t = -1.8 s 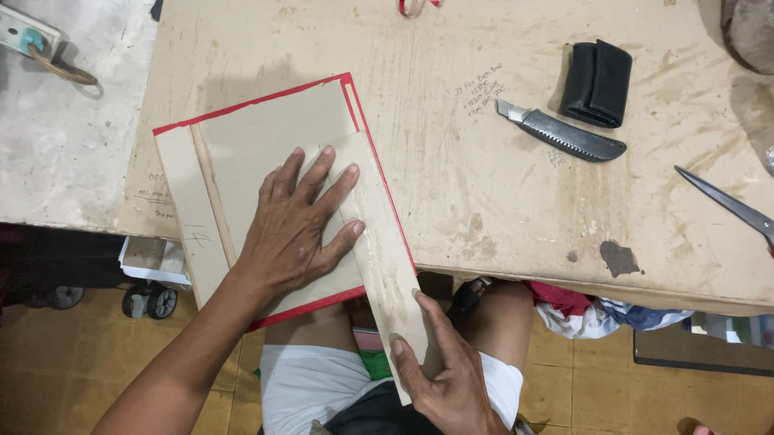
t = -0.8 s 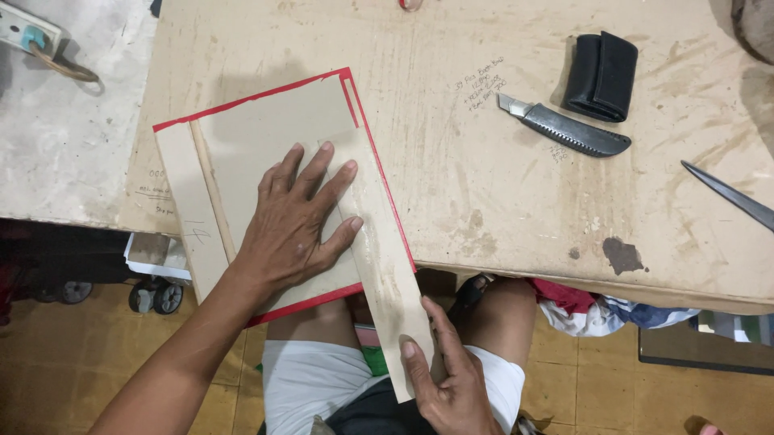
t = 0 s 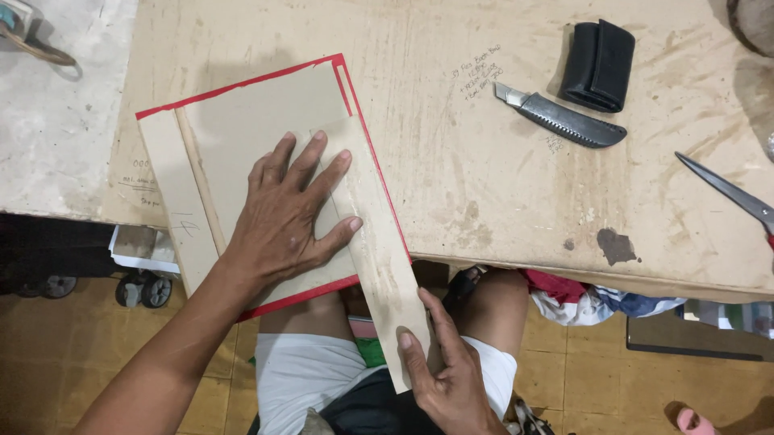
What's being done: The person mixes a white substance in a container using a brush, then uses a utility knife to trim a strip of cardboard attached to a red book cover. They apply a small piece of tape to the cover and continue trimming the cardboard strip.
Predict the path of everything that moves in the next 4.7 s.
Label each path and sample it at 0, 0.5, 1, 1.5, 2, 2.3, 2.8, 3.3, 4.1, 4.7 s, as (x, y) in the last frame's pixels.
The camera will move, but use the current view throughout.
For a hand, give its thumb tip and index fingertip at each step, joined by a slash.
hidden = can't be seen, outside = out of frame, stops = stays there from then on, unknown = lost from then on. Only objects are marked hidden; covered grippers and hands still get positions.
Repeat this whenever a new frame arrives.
red-edged book cover: (271, 188) (269, 189) (270, 189) (265, 189) (258, 203) (257, 202) (256, 200) (255, 200) (252, 197) (258, 205)
dark-handled utility knife: (560, 118) (560, 118) (560, 118) (560, 118) (528, 133) (416, 205) (403, 194) (393, 193) (422, 299) (460, 301)
left hand: (355, 223)/(347, 158) (357, 228)/(346, 158) (358, 229)/(345, 158) (360, 231)/(349, 156) (365, 245)/(347, 154) unknown
right hand: (405, 337)/(421, 292) (402, 337)/(422, 290) (403, 337)/(422, 291) (464, 283)/(482, 238) (530, 161)/(537, 127) (436, 221)/(436, 183) (410, 210)/(410, 177) (402, 210)/(403, 178) (428, 331)/(430, 282) (450, 335)/(468, 285)

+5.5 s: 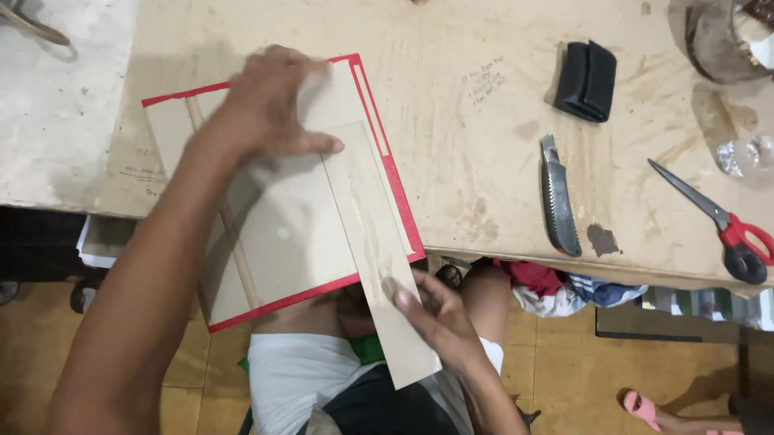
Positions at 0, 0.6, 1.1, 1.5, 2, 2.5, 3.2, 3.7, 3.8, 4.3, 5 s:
red-edged book cover: (285, 191) (291, 189) (294, 188) (296, 187) (296, 188) (300, 187) stops
cardboard strip: (379, 254) (388, 259) (394, 260) stops
left hand: (342, 149)/(340, 92) (353, 135)/(332, 71) (364, 157)/(339, 53) (367, 160)/(341, 54) (365, 159)/(342, 57) (365, 158)/(345, 63) (369, 156)/(350, 39) (365, 154)/(344, 51) (365, 158)/(348, 59) (365, 158)/(347, 61) (369, 158)/(355, 49)
right hand: (399, 294)/(389, 281) (407, 287)/(397, 270) (415, 289)/(407, 268) (416, 292)/(415, 259) (414, 294)/(415, 258) (418, 290)/(418, 256) stops

